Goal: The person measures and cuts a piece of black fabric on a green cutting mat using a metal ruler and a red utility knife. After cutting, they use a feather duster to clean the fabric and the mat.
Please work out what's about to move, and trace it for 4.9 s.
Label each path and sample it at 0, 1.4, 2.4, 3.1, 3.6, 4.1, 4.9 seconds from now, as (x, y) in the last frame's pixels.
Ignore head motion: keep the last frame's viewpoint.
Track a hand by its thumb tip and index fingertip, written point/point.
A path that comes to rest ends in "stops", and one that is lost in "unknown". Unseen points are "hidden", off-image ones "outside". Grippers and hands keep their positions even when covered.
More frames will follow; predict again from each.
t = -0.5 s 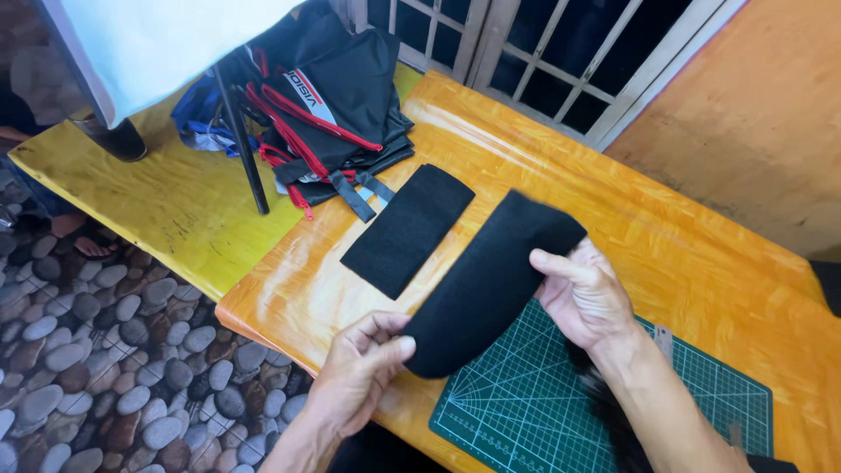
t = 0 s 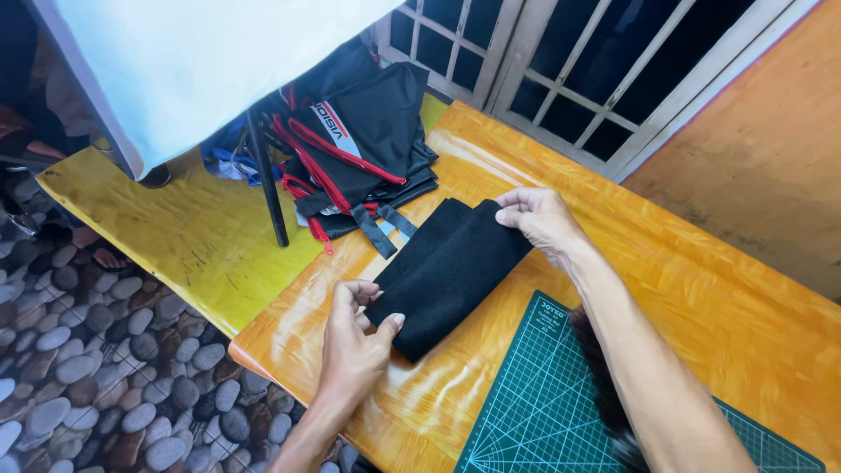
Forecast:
long black fabric piece: (449, 279) (426, 271) (436, 260) (446, 269) stops
feather duster with blue handle: (610, 401) (610, 401) (610, 401) (656, 450) outside (666, 406) (692, 310)
left hand: (398, 317)/(381, 291) (395, 299)/(397, 284) (438, 318)/(429, 276) (447, 329)/(431, 276) (479, 448)/(488, 407) outside/(506, 421) outside/(586, 458)
right hand: (498, 218)/(493, 206) (435, 218)/(454, 201) (447, 220)/(464, 190) outside outside unknown

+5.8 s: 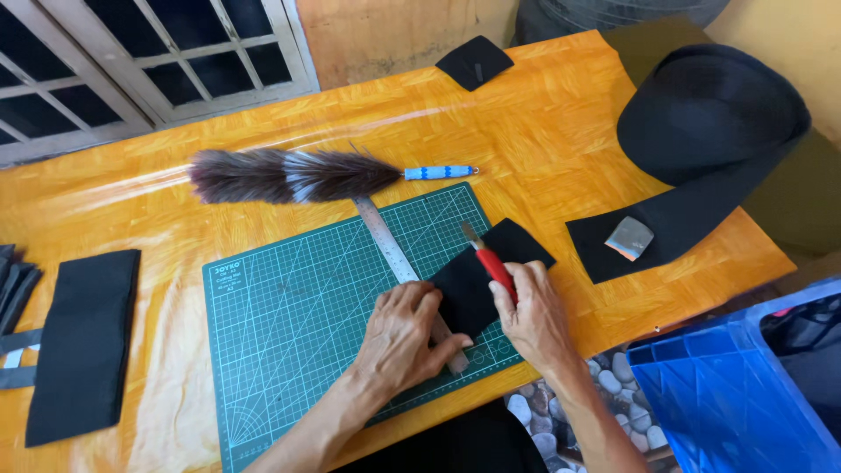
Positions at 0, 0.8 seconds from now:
red utility knife: (494, 267) (612, 210)
metal ruler: (406, 276) (406, 258)
short black fabric offcut: (484, 276) (527, 256)
left hand: (470, 341)/(437, 299) (475, 319)/(451, 248)
right hand: (493, 284)/(504, 265) (569, 253)/(598, 229)

